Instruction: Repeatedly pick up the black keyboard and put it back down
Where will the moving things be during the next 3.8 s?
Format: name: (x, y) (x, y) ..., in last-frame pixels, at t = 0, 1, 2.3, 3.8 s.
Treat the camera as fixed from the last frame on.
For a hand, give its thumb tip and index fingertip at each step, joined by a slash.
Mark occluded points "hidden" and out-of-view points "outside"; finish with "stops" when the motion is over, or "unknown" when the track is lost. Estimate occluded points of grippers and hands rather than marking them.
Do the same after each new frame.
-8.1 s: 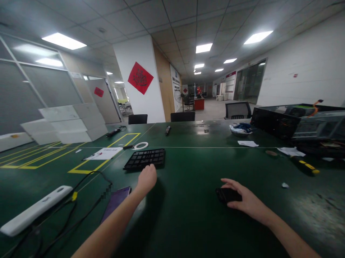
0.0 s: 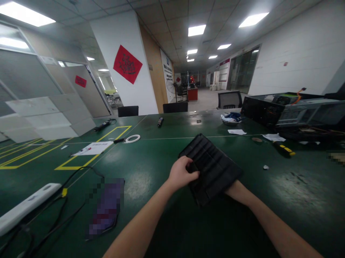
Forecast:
black keyboard: (210, 169) (132, 155) (133, 155) hidden
black computer mouse: hidden (228, 167) (244, 167) hidden
left hand: (195, 170)/(191, 163) (147, 179)/(159, 166) (139, 154)/(133, 155) (188, 174)/(187, 168)
right hand: (214, 188)/(210, 169) (227, 175)/(226, 161) (242, 170)/(244, 163) unknown

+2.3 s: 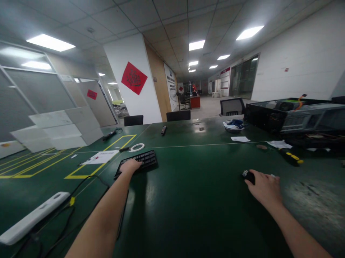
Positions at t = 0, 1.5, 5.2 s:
black keyboard: (138, 163) hidden (223, 190)
left hand: (143, 163)/(138, 163) (192, 183)/(190, 177) (204, 189)/(207, 186)

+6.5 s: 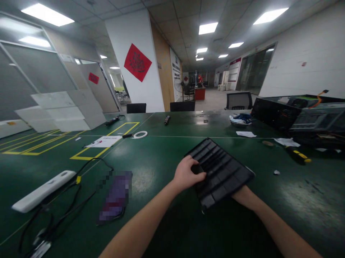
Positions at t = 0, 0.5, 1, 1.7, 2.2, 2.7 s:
black keyboard: (218, 172) (134, 150) (133, 151) (133, 151) (133, 151) hidden
black computer mouse: hidden (217, 183) (235, 169) (244, 171) stops
left hand: (202, 173)/(197, 165) (139, 151)/(131, 154) (149, 165)/(154, 164) (155, 172)/(159, 172) (157, 169)/(158, 169) unknown
right hand: (219, 189)/(215, 170) (219, 190)/(215, 171) (234, 174)/(235, 163) (242, 171)/(248, 163) stops

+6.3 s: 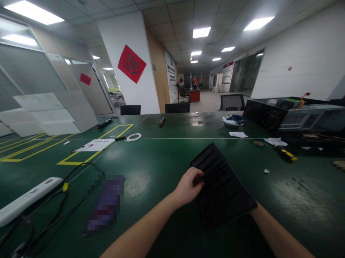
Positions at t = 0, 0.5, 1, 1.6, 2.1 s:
black keyboard: (222, 185) (215, 178) (209, 173) (132, 151) (131, 152)
black computer mouse: hidden hidden hidden (212, 185) (235, 171)
left hand: (200, 184)/(205, 179) (197, 177)/(199, 175) (194, 173)/(190, 166) (137, 152)/(130, 154) (151, 188)/(165, 176)

